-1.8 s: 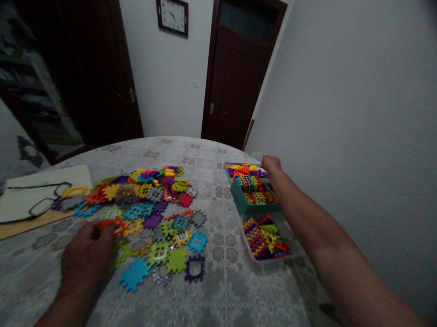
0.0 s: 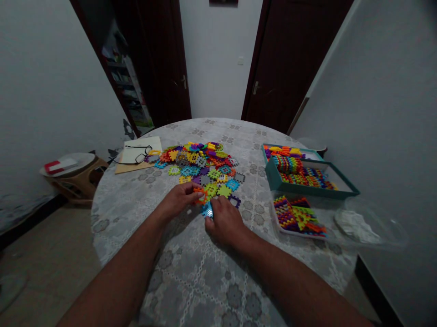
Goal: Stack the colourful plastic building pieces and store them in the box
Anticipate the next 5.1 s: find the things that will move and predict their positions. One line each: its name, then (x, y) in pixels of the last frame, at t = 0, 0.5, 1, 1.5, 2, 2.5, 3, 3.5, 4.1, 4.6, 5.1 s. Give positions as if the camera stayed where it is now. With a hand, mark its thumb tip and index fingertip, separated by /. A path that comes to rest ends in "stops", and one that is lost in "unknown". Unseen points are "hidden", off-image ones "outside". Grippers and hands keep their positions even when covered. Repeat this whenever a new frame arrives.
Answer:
stack of building pieces with orange base: (201, 195) (202, 207) (207, 207) (210, 213) (211, 210) (210, 210) (212, 207) stops
solid light blue square piece: (208, 211) (210, 202) hidden hidden hidden hidden hidden hidden hidden hidden hidden
dark purple square frame piece: (235, 202) (235, 202) (235, 202) (235, 202) (225, 206) (226, 208) (209, 204) hidden hidden hidden hidden
left hand: (205, 195)/(203, 193) (206, 208)/(208, 209) (206, 211)/(209, 196) (211, 215)/(209, 213) (213, 214)/(211, 211) (210, 212)/(211, 210) (209, 211)/(211, 209) (205, 207)/(212, 203) (207, 207)/(214, 198) (207, 208)/(213, 200) (209, 210)/(208, 209)
right hand: (209, 218)/(210, 207) (216, 208)/(209, 196) (216, 210)/(208, 201) (239, 191)/(231, 183) (233, 201)/(233, 198) (231, 203)/(230, 201) (224, 205)/(224, 204) (219, 209)/(217, 208) (219, 211)/(216, 209) (217, 213)/(213, 210) (225, 197)/(224, 189)

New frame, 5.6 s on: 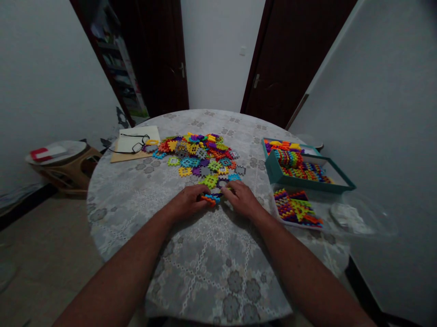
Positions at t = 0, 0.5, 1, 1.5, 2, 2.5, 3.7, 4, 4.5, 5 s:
left hand: (209, 202)/(210, 200) (206, 202)/(213, 197) (207, 200)/(212, 193) (207, 200)/(214, 192) (208, 201)/(212, 199) (208, 203)/(212, 200) (208, 200)/(213, 195) (208, 201)/(214, 192) (208, 203)/(211, 198) (205, 203)/(209, 199)
right hand: (223, 189)/(224, 193) (216, 194)/(215, 199) (215, 196)/(213, 194) (212, 202)/(208, 193) (218, 193)/(215, 189) (221, 195)/(217, 195) (213, 198)/(215, 199) (213, 201)/(212, 197) (222, 193)/(222, 192) (222, 191)/(222, 195)

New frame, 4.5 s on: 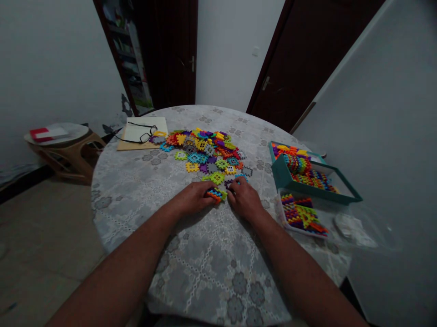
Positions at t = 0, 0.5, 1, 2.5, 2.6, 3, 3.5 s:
light blue patterned square piece: (240, 177) (240, 177) (240, 177) (222, 186) (220, 186) hidden hidden
left hand: (216, 200)/(219, 196) (212, 200)/(217, 197) (213, 199)/(218, 187) (214, 202)/(220, 193) stops
right hand: (228, 192)/(229, 191) (230, 190)/(230, 194) (225, 194)/(224, 199) (227, 186)/(225, 188) (226, 186)/(223, 189) (219, 199)/(221, 187) (215, 200)/(216, 190)

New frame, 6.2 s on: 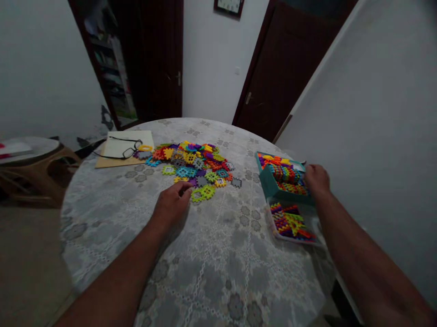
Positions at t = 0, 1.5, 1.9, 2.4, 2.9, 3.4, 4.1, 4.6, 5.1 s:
stack of building pieces with lime green base: (203, 193) (205, 201) (206, 202) (208, 202) (208, 206) (207, 205) stops
left hand: (192, 190)/(194, 188) (198, 208)/(210, 189) (200, 210)/(210, 186) (203, 205)/(207, 201) (201, 209)/(209, 205) (200, 209)/(206, 204) (199, 210)/(205, 196) (199, 210)/(204, 204) (200, 209)/(205, 206)

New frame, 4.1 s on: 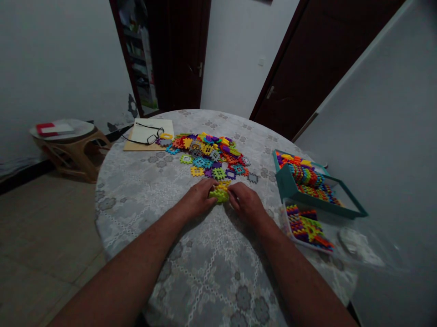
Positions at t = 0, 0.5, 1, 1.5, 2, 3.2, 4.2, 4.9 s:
purple square frame piece: (231, 174) (231, 174) (231, 174) (234, 177) (223, 192) hidden hidden hidden
grey square frame piece: (253, 178) (253, 178) (253, 178) (253, 178) (253, 178) (250, 179) (234, 198) hidden
left hand: (213, 200)/(219, 187) (213, 200)/(218, 195) (213, 200)/(219, 197) (215, 200)/(218, 198) (215, 200)/(222, 195) (215, 200)/(224, 190) (219, 204)/(222, 202) (219, 205)/(222, 201)
right hand: (230, 193)/(226, 193) (228, 194)/(222, 194) (230, 190)/(225, 189) (238, 183)/(237, 182) (230, 197)/(228, 200) (248, 182)/(253, 181) (240, 198)/(238, 199) (239, 193)/(234, 189)

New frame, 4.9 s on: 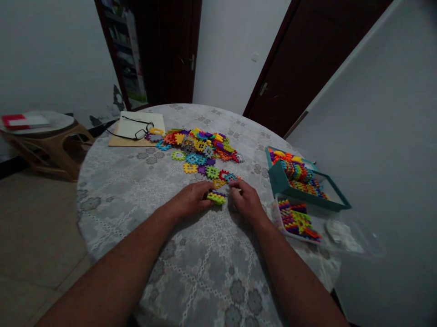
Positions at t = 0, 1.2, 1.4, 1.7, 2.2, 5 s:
teal patterned square piece: (231, 178) (230, 188) (220, 190) hidden hidden hidden
left hand: (213, 202)/(216, 198) (212, 202)/(217, 194) (211, 202)/(217, 195) (212, 201)/(219, 194) (209, 198)/(218, 185) (205, 185)/(208, 181)
right hand: (233, 190)/(228, 186) (237, 186)/(234, 186) (230, 190)/(226, 191) (225, 194)/(222, 190) (212, 200)/(213, 186) (301, 157)/(296, 159)

